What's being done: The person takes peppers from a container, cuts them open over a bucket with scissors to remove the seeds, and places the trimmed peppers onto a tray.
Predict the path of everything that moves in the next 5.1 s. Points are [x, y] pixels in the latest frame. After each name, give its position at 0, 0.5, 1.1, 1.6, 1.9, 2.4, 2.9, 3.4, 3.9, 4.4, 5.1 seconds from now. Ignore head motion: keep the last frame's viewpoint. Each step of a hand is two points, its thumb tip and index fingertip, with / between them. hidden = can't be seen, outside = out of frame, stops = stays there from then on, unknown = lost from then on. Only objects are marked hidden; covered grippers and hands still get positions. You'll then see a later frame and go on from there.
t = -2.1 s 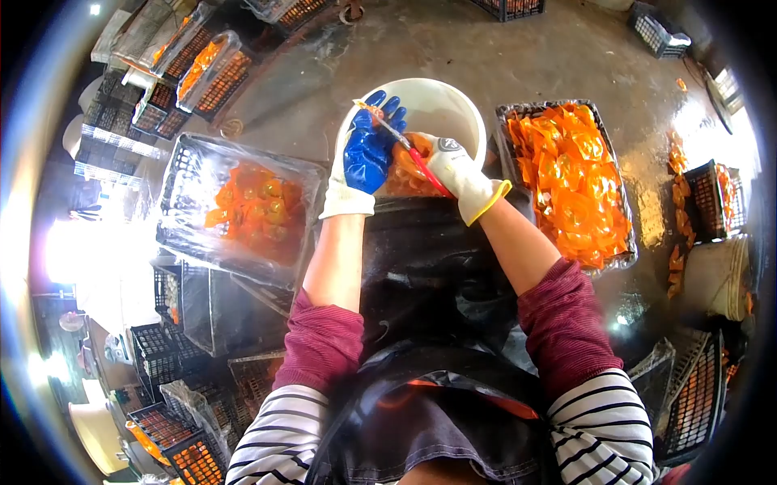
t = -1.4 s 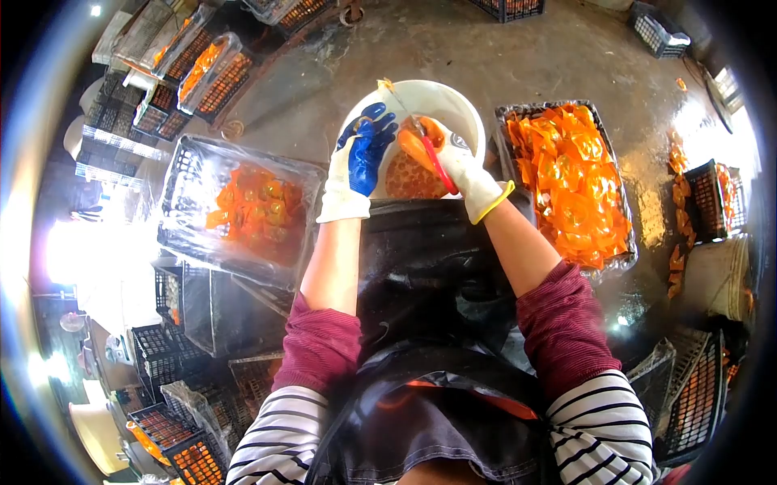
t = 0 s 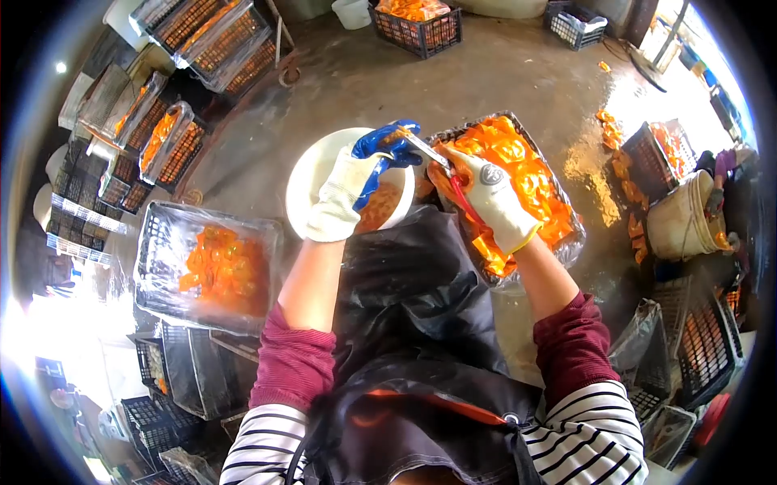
red-handled scissors: [448, 170] [476, 175] [563, 225] [562, 271] [577, 277] [491, 230] [355, 168] [336, 173] [380, 145] [511, 191] [438, 136]
orange pepper piece: hidden hidden hidden hidden hidden hidden [220, 265] [273, 193] [341, 134] [501, 166] [356, 132]
left hand: [395, 152]/[406, 129] [424, 148]/[436, 128] [345, 181]/[346, 164] [311, 193]/[320, 184] [251, 225]/[251, 214] [254, 263]/[229, 262] [217, 269]/[220, 267] [244, 185]/[256, 165] [336, 119]/[341, 113] [493, 152]/[493, 155] [355, 142]/[354, 133]
right hand: [445, 178]/[445, 160] [470, 178]/[460, 164] [557, 215]/[562, 205] [561, 262]/[569, 260] [575, 259]/[573, 257] [404, 175]/[400, 147] [345, 167]/[346, 167] [331, 181]/[321, 178] [367, 143]/[357, 137] [516, 172]/[508, 165] [423, 133]/[423, 125]

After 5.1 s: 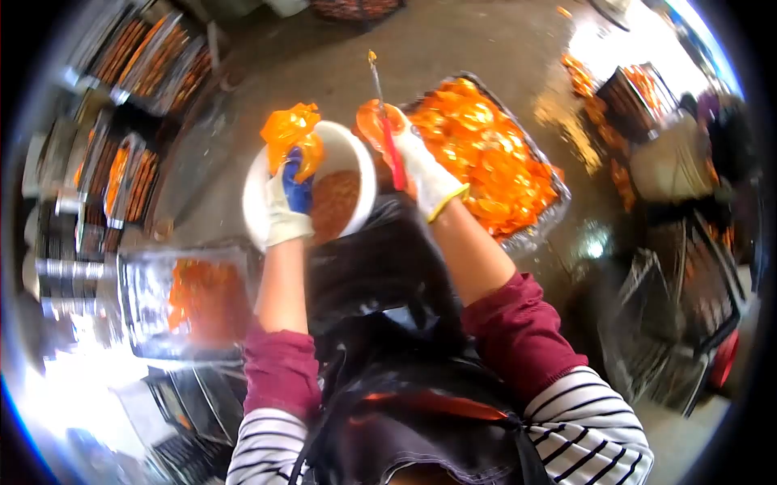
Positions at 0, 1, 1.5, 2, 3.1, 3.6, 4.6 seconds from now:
red-handled scissors: [385, 121] [288, 205] [290, 204] [293, 198] [291, 204] [299, 200] [310, 183]
orange pepper piece: [293, 137] [238, 173] [246, 172] [255, 163] [258, 180] [262, 174] hidden
left hand: [292, 149]/[291, 138] [232, 193]/[236, 181] [239, 190]/[242, 178] [256, 192]/[260, 184] [244, 193]/[248, 187] [253, 189]/[256, 188] [221, 308]/[203, 321]
right hand: [367, 122]/[366, 112] [277, 216]/[279, 207] [276, 213]/[278, 206] [281, 209]/[282, 200] [279, 218]/[285, 211] [293, 196]/[291, 198] [299, 151]/[280, 161]

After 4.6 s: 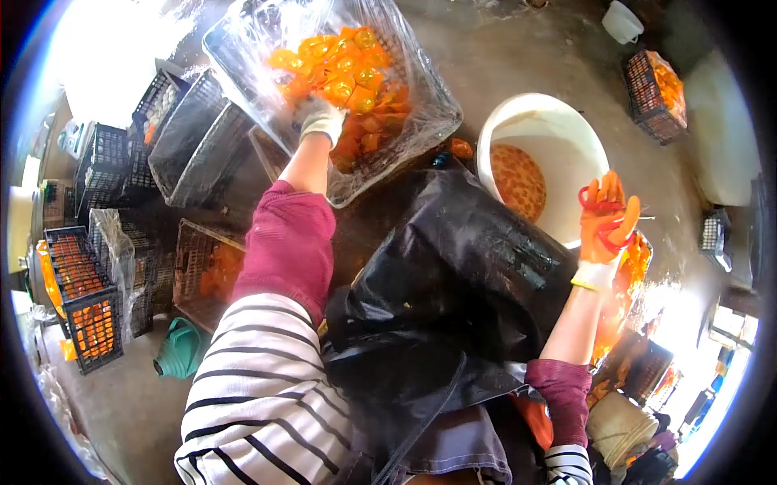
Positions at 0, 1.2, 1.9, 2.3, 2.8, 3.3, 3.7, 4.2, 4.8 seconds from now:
red-handled scissors: [607, 218] [560, 182] [551, 190] [565, 194] [563, 195] [570, 192] [564, 190] stops
orange pepper piece: hidden [406, 92] [537, 118] [542, 121] [532, 129] [565, 120] [546, 116] [551, 127] [558, 150]
left hand: [347, 113]/[311, 97] [381, 81]/[395, 77] [525, 87]/[541, 90] [520, 81]/[545, 91] [514, 88]/[531, 98] [544, 101]/[550, 105] [533, 122]/[530, 118] [531, 129]/[526, 118] [540, 137]/[537, 127]
right hand: [635, 205]/[615, 178] [551, 178]/[549, 161] [541, 181]/[534, 171] [560, 189]/[547, 175] [550, 193]/[546, 179] [565, 184]/[553, 177] [558, 185]/[553, 171] stops

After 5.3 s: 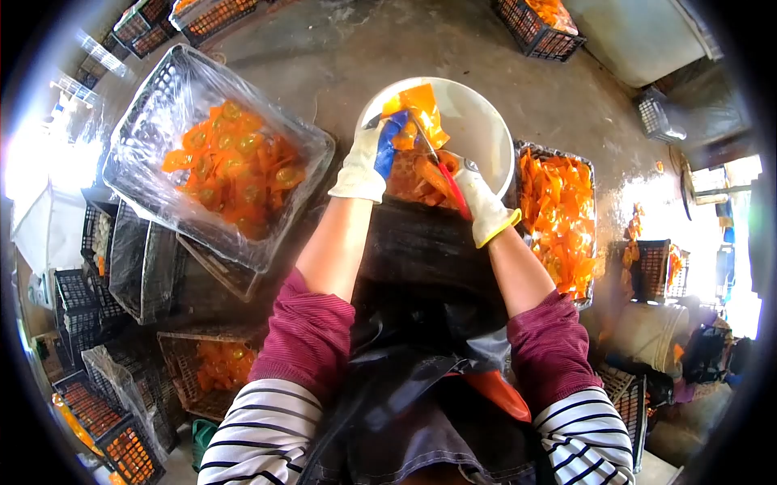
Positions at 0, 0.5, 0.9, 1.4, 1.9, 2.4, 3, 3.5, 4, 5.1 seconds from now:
red-handled scissors: [439, 162] [450, 164] [505, 164] [501, 158] [493, 160] [476, 136] [446, 165] [446, 157] [455, 160] [517, 168]
orange pepper piece: [418, 115] [422, 115] [557, 123] hidden hidden hidden hidden hidden hidden hidden
orange pepper piece: hidden hidden hidden hidden [264, 175] [381, 111] [408, 110] [425, 111] [435, 118] [576, 134]
left hand: [408, 117]/[404, 107] [419, 132]/[407, 115] [351, 123]/[345, 105] [306, 172]/[296, 158] [260, 163]/[265, 155] [379, 90]/[385, 84] [395, 86]/[412, 83] [425, 120]/[420, 102] [428, 123]/[422, 99] [341, 124]/[340, 108]
right hand: [433, 160]/[422, 159] [450, 161]/[451, 150] [519, 143]/[493, 137] [525, 132]/[495, 120] [506, 137]/[479, 133] [476, 132]/[457, 131] [434, 168]/[429, 160] [437, 159]/[431, 150] [449, 153]/[438, 150] [539, 146]/[519, 139]

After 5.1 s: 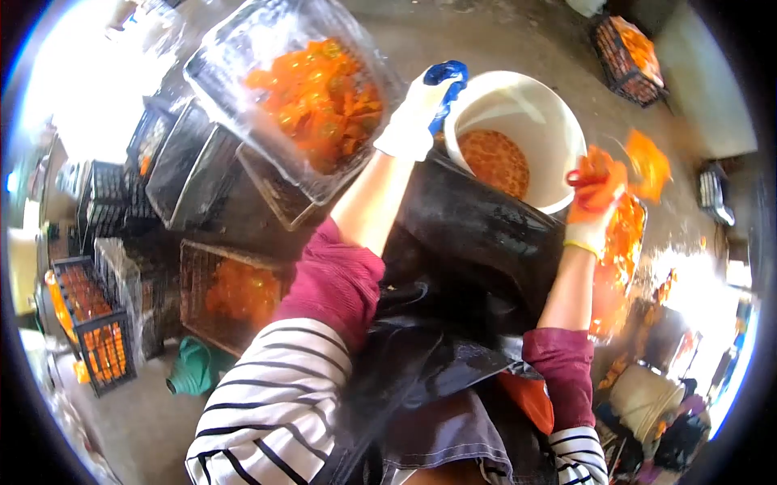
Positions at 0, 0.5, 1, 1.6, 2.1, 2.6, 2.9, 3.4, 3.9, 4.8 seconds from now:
red-handled scissors: [590, 179] [579, 163] [572, 162] [536, 165] [542, 157] [540, 154] [539, 154] [530, 157] [539, 155] [542, 156]
orange pepper piece: hidden hidden [359, 108] [497, 93] [529, 103] [530, 96] [537, 105] [533, 104] [534, 115] [542, 103]
left hand: [449, 84]/[451, 71] [346, 133]/[323, 124] [352, 98]/[366, 97] [485, 66]/[500, 80] [511, 85]/[520, 89] [516, 109]/[519, 100] [517, 117]/[517, 114] [516, 109]/[516, 104] [512, 115]/[507, 107] [533, 101]/[533, 99]
right hand: [614, 166]/[597, 154] [609, 152]/[586, 133] [591, 144]/[566, 133] [536, 153]/[528, 147] [529, 156]/[527, 151] [537, 146]/[531, 143] [533, 150]/[529, 144] [529, 154]/[523, 146] [543, 151]/[531, 143] [548, 152]/[528, 145]

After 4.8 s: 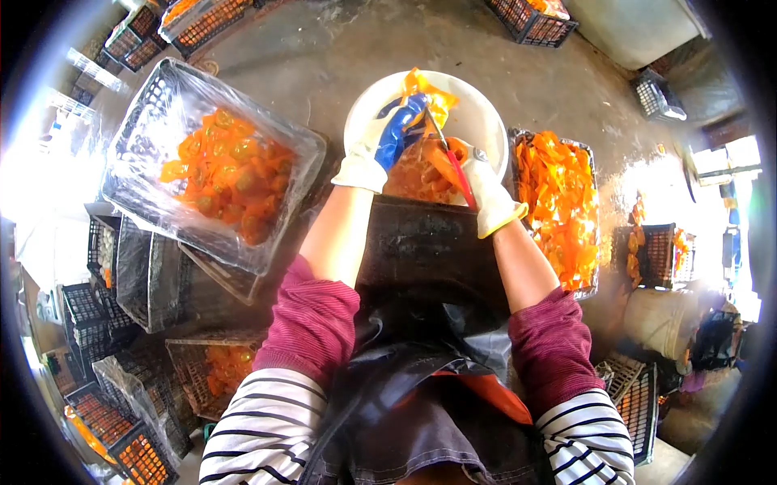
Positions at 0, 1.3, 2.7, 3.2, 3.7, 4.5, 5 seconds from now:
red-handled scissors: [449, 153] [495, 148] [441, 168] [432, 161] stops
orange pepper piece: hidden hidden [362, 117] [394, 106] [411, 111] [405, 111] [376, 102]
left hand: [417, 103]/[420, 98] [261, 188]/[244, 163] [338, 95]/[353, 87] [379, 88]/[389, 80] [402, 113]/[397, 96] [387, 106]/[387, 99] [366, 100]/[369, 95]
right hand: [453, 146]/[432, 146] [525, 129]/[502, 126] [432, 163]/[423, 166] [419, 162]/[413, 158] [430, 157]/[423, 151] [424, 163]/[420, 155] [416, 175]/[423, 162]

